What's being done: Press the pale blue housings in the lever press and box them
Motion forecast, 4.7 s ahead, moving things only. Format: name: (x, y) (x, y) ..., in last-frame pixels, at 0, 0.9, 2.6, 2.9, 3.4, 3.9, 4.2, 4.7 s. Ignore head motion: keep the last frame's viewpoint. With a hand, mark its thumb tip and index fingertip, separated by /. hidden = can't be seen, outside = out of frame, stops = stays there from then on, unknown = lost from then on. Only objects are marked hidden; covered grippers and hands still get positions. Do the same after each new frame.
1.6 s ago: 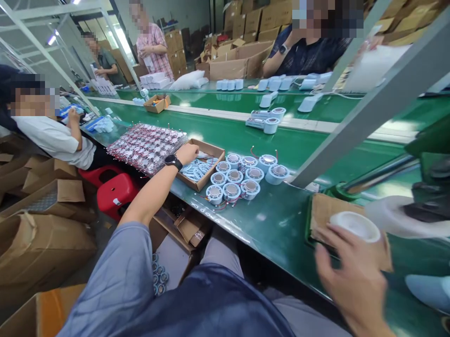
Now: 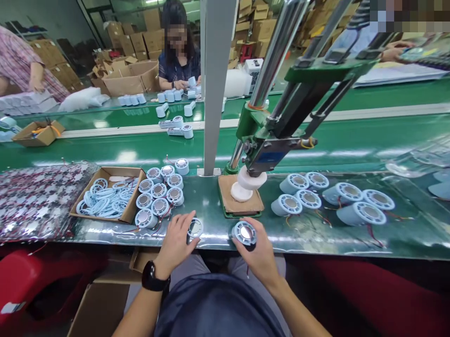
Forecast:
press lever with red knob: (345, 89) (345, 89) hidden (375, 200) (370, 29) (386, 20) stops
pale blue housing with wires: (244, 233) (217, 227) (244, 190) (244, 190) (244, 190) (240, 189) (246, 203) (254, 214)
pale blue housing with wires: (182, 167) (182, 167) (182, 167) (183, 166) (202, 187) (210, 209) stops
pale blue slotted ring cover: (194, 228) (217, 224) hidden hidden hidden hidden (251, 200) (263, 211)
left hand: (193, 235)/(195, 212) (219, 230)/(212, 207) (212, 184)/(206, 158) (184, 168)/(184, 154) (202, 192)/(200, 183) (206, 200)/(198, 188) (172, 191)/(167, 184) (116, 185)/(111, 187)
right hand: (236, 235)/(243, 219) (216, 227)/(228, 208) unknown

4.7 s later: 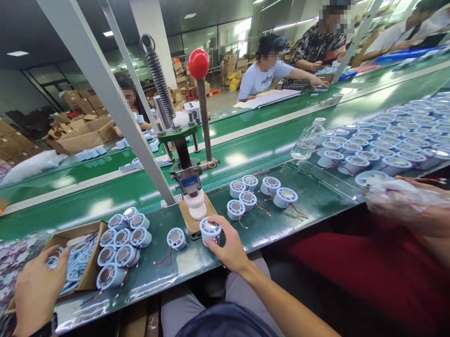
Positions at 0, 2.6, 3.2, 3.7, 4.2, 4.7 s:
pale blue housing with wires: (211, 230) (200, 205) (202, 208) (219, 215) (243, 217) (248, 214)
pale blue housing with wires: (176, 239) (176, 239) (176, 239) (176, 239) (176, 239) (182, 253)
pale blue slotted ring cover: (211, 226) hidden hidden hidden hidden (247, 212)
pale blue slotted ring cover: hidden hidden (79, 237) (149, 267) (153, 268) (156, 268)
left hand: (70, 249)/(66, 253) (73, 258)/(88, 248) (73, 242)/(73, 236) (148, 263)/(151, 254) (154, 268)/(157, 253) (164, 276)/(153, 248)

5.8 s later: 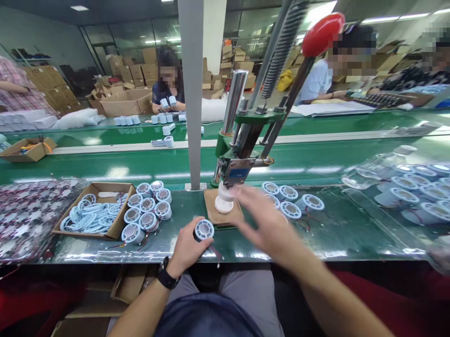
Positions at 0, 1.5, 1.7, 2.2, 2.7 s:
pale blue housing with wires: (204, 231) (223, 206) (223, 206) (253, 201) (257, 206)
pale blue slotted ring cover: (204, 228) hidden hidden (253, 198) (258, 204)
pale blue slotted ring cover: hidden hidden hidden (132, 203) (178, 233)
left hand: (209, 237)/(205, 218) (126, 198)/(134, 191) (95, 202)/(99, 204) (133, 209)/(136, 203) (178, 241)/(180, 223)
right hand: (235, 217)/(227, 192) (286, 146)/(309, 111) (237, 196)/(256, 176) (244, 202)/(246, 190) (218, 220)/(212, 209)

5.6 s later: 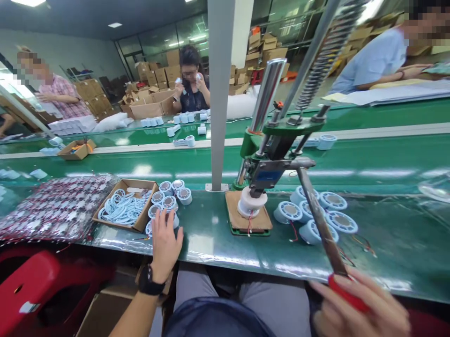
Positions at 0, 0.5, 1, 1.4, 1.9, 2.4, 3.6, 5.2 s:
pale blue housing with wires: (248, 207) (248, 207) (254, 208) (299, 241) (340, 240) stops
pale blue housing with wires: (172, 221) (219, 211) (219, 211) (219, 211) (219, 211) (217, 237) (215, 233) (308, 228)
pale blue slotted ring cover: hidden hidden hidden (300, 239) (345, 238) stops
pale blue slotted ring cover: hidden hidden hidden (187, 233) (198, 236) (201, 232) (216, 230) hidden
left hand: (179, 226)/(176, 210) (212, 230)/(207, 205) (129, 187)/(128, 192) (182, 226)/(186, 221) (201, 245)/(199, 219) (202, 240)/(194, 213) (216, 239)/(217, 220) (158, 205)/(161, 195)

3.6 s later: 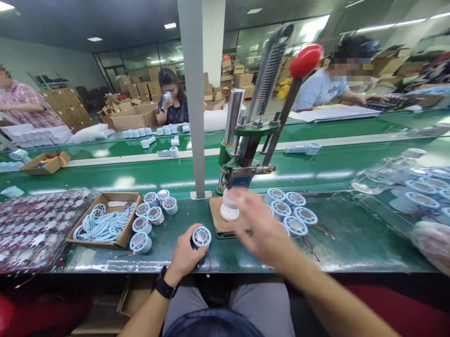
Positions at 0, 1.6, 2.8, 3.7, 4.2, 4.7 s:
pale blue housing with wires: (201, 239) (279, 225) stops
pale blue housing with wires: (140, 243) (140, 243) (140, 243) (202, 241) (201, 242) (211, 216)
pale blue slotted ring cover: (202, 236) hidden (281, 222) stops
pale blue slotted ring cover: hidden hidden (179, 240) (202, 237) (201, 239) (212, 214)
left hand: (203, 245)/(203, 225) (144, 215)/(147, 205) (177, 250)/(179, 227) (201, 247)/(202, 223) (200, 248)/(199, 223) (217, 224)/(213, 208)

